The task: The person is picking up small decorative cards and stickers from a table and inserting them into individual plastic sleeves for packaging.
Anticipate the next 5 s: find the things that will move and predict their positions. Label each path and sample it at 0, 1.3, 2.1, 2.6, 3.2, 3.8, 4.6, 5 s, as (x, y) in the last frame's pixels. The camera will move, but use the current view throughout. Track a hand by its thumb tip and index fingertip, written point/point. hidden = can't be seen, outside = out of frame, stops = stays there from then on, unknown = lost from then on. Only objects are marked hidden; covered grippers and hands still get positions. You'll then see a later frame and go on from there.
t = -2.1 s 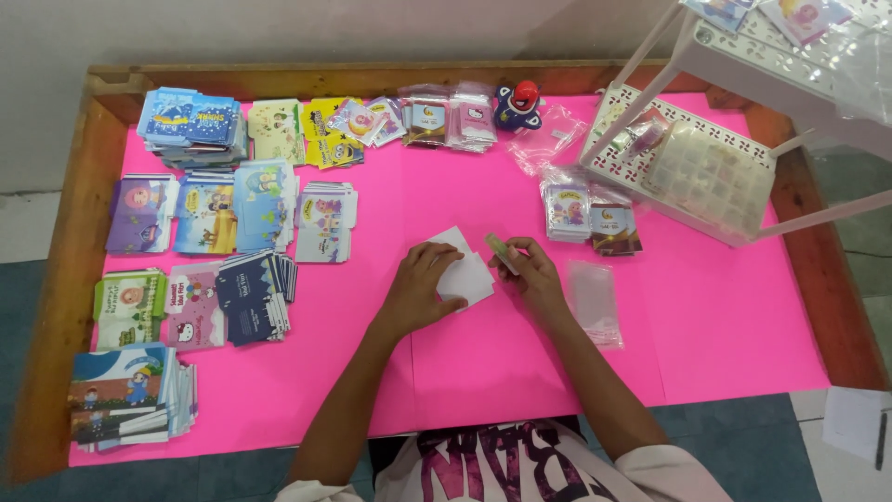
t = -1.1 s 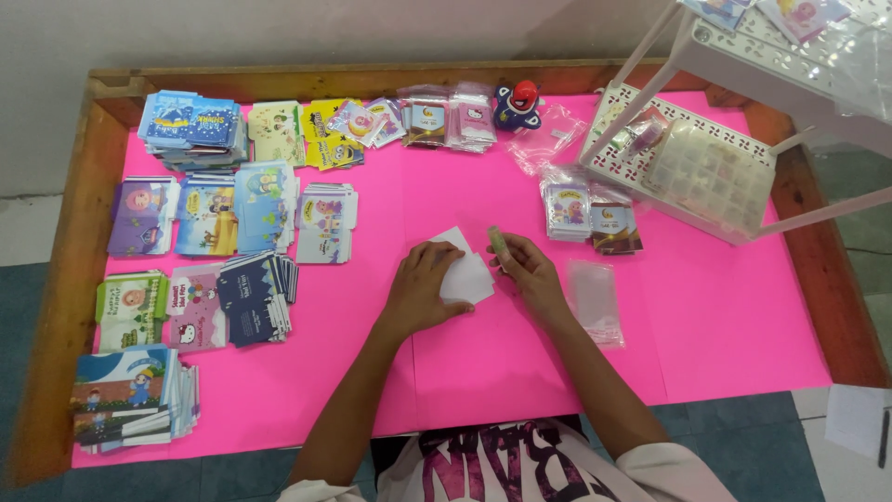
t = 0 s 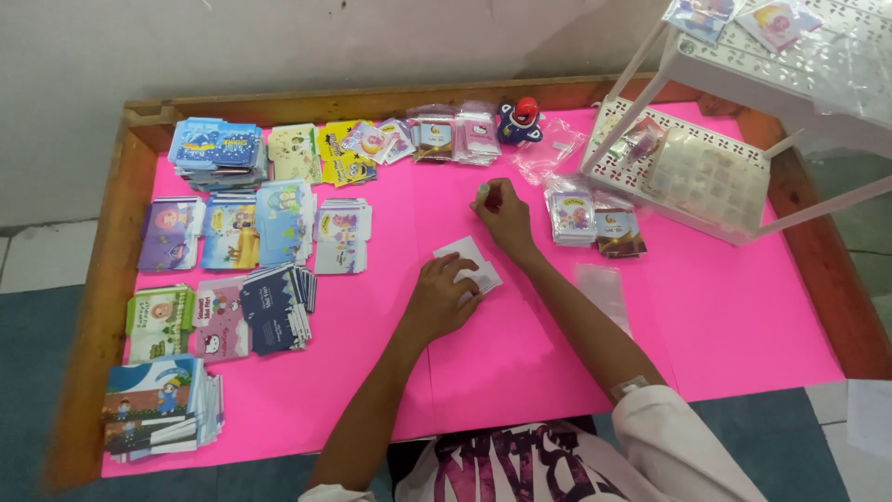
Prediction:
white paper envelope blank: (467, 271) (484, 253) (481, 252) (479, 252) (477, 251) (477, 252) (474, 261) (474, 260)
left hand: (478, 296)/(472, 292) (484, 289)/(477, 282) (487, 283)/(484, 274) (479, 280)/(474, 259) (478, 276)/(473, 263) (480, 281)/(478, 267) (489, 287)/(477, 275) (488, 281)/(481, 274)
right hand: (472, 204)/(486, 189) (505, 288)/(501, 281) (501, 286)/(498, 282) (501, 280)/(506, 269) (501, 277)/(506, 265) (494, 279)/(502, 263) (503, 271)/(509, 254) (500, 279)/(508, 256)

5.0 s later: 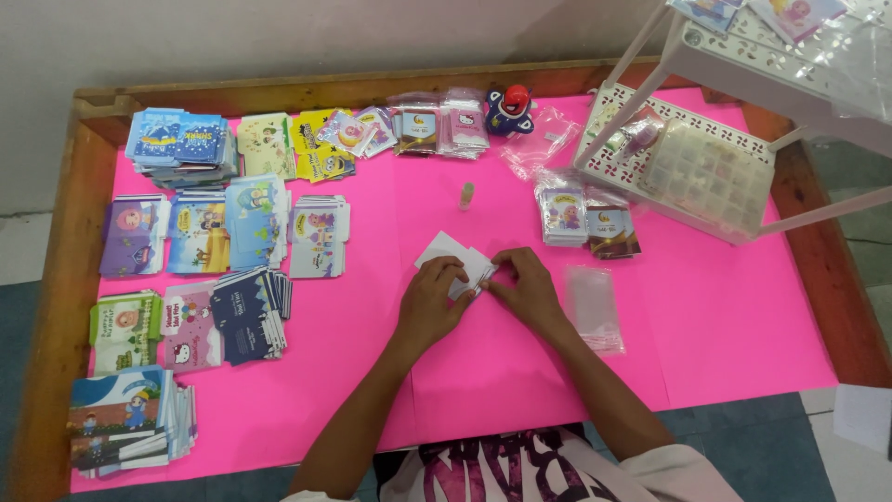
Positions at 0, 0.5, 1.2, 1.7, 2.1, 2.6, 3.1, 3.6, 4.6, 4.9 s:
left hand: (472, 290)/(464, 282) (470, 300)/(476, 286) (468, 305)/(476, 288) stops
right hand: (485, 286)/(494, 261) (486, 283)/(495, 262) (476, 300)/(491, 300) (478, 299)/(490, 299) (494, 277)/(502, 278) (495, 270)/(505, 271) (479, 298)/(492, 297) (495, 281)/(503, 280) (487, 285)/(497, 283) (499, 254)/(507, 254)

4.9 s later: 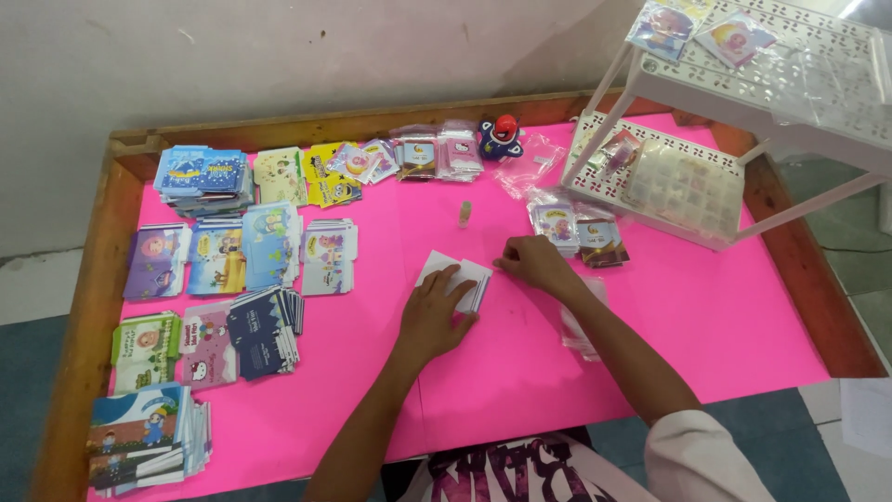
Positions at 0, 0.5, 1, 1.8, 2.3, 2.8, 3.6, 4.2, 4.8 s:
white paper envelope blank: (454, 282) (465, 313) (463, 315) (465, 321) (464, 319) (464, 319) (473, 322) (474, 337) (481, 329)
left hand: (470, 314)/(473, 285) (464, 299)/(469, 282) (458, 296)/(464, 290) (457, 302)/(464, 299) (446, 305)/(454, 302) (449, 303)/(451, 298) (458, 300)/(454, 301) (464, 303)/(464, 304) (466, 312)/(463, 311)
right hand: (498, 265)/(506, 265) (479, 292)/(473, 285) (484, 305)/(478, 292) (488, 307)/(478, 299) (496, 303)/(485, 297) (476, 303)/(471, 290) (481, 285)/(477, 283) (470, 298)/(469, 297) (482, 285)/(481, 287)

